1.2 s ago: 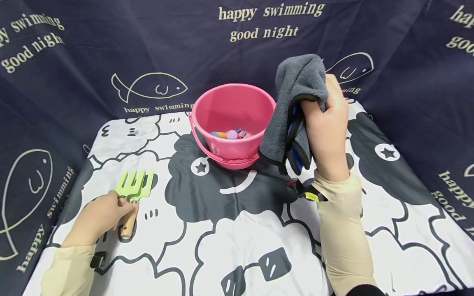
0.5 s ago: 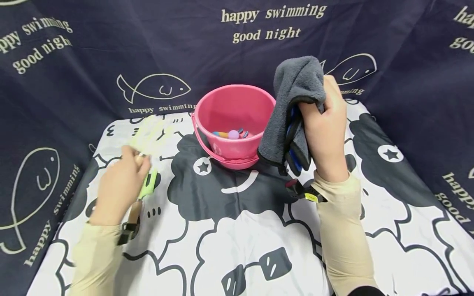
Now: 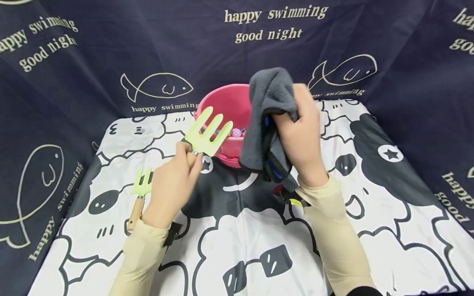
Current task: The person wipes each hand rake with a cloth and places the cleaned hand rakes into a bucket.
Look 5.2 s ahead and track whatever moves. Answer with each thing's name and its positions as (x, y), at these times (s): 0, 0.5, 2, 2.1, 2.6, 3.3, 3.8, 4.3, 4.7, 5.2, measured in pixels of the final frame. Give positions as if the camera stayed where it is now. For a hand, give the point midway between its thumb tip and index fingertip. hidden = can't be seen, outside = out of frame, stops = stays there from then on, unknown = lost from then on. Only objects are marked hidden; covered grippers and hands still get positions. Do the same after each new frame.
green hand rake with wooden handle: (201, 145) (215, 145) (246, 92) (247, 93) (251, 94) (255, 91) (255, 92) (233, 117) (235, 118) (249, 128)
dark gray cloth: (265, 119) (236, 156) (234, 129) (234, 130) (240, 127) (243, 123) (245, 124) (248, 123) (253, 123) (275, 114)
left hand: (200, 154) (222, 162) (232, 137) (232, 139) (235, 139) (232, 140) (233, 140) (237, 137) (238, 139) (241, 144)
right hand: (274, 102) (243, 141) (238, 120) (239, 120) (244, 115) (248, 112) (250, 113) (254, 111) (260, 108) (284, 98)

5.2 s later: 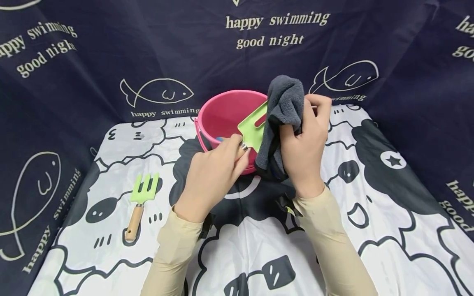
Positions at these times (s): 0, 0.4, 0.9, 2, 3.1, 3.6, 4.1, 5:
green hand rake with wooden handle: (251, 136) (248, 135) (245, 128) (248, 85) (231, 123) (237, 127) (238, 131) (238, 120)
dark gray cloth: (278, 122) (274, 123) (267, 115) (241, 126) (249, 126) (258, 117) (262, 116) (273, 139)
left hand: (243, 152) (243, 152) (241, 138) (232, 130) (234, 139) (233, 141) (231, 142) (230, 122)
right hand: (288, 106) (286, 107) (277, 100) (247, 111) (254, 111) (266, 98) (271, 99) (281, 122)

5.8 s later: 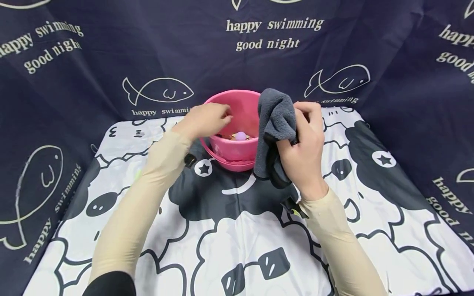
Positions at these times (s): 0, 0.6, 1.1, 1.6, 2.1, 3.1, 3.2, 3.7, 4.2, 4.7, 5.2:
green hand rake with wooden handle: (140, 188) (139, 190) (141, 192) (146, 172) (211, 155) (220, 123) (243, 94) (242, 89) (243, 92) (222, 112) (232, 121)
dark gray cloth: (273, 132) (268, 134) (279, 140) (285, 149) (268, 153) (254, 126) (248, 124) (243, 123) (241, 126) (243, 127) (260, 117)
left hand: (231, 118) (140, 198) (141, 213) (149, 187) (219, 160) (233, 129) (231, 127) (226, 127) (222, 132) stops
right hand: (280, 115) (276, 117) (286, 124) (292, 133) (276, 137) (261, 112) (255, 109) (249, 107) (248, 112) (250, 111) (267, 101)

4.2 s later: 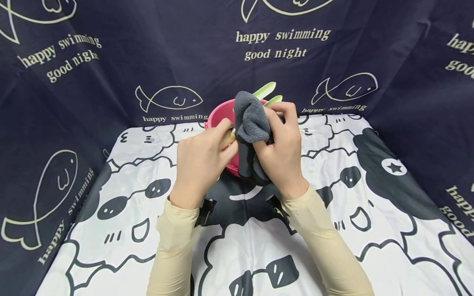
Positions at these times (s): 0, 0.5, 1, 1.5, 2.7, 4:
green hand rake with wooden handle: (261, 94) (238, 118) (247, 127) (250, 128) (245, 123) (246, 101)
dark gray cloth: (250, 132) (253, 132) (269, 123) (279, 120) (284, 117) (245, 135)
right hand: (257, 117) (259, 117) (276, 107) (287, 105) (293, 99) (250, 121)

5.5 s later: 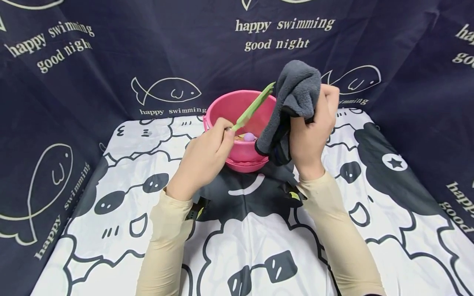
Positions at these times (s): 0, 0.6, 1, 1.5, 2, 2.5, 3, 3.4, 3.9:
green hand rake with wooden handle: (243, 120) (238, 103) (258, 98) (248, 118) (254, 122) (240, 111) hidden hidden hidden
dark gray cloth: (290, 107) (256, 136) (249, 133) (265, 124) (288, 115) (297, 111) (301, 112) (308, 107) hidden
left hand: (238, 133) (239, 128) (236, 136) (247, 131) (247, 132) (238, 115) (247, 126) (249, 128) unknown
right hand: (298, 90) (264, 121) (256, 121) (274, 109) (300, 96) (310, 93) (314, 92) (322, 91) unknown

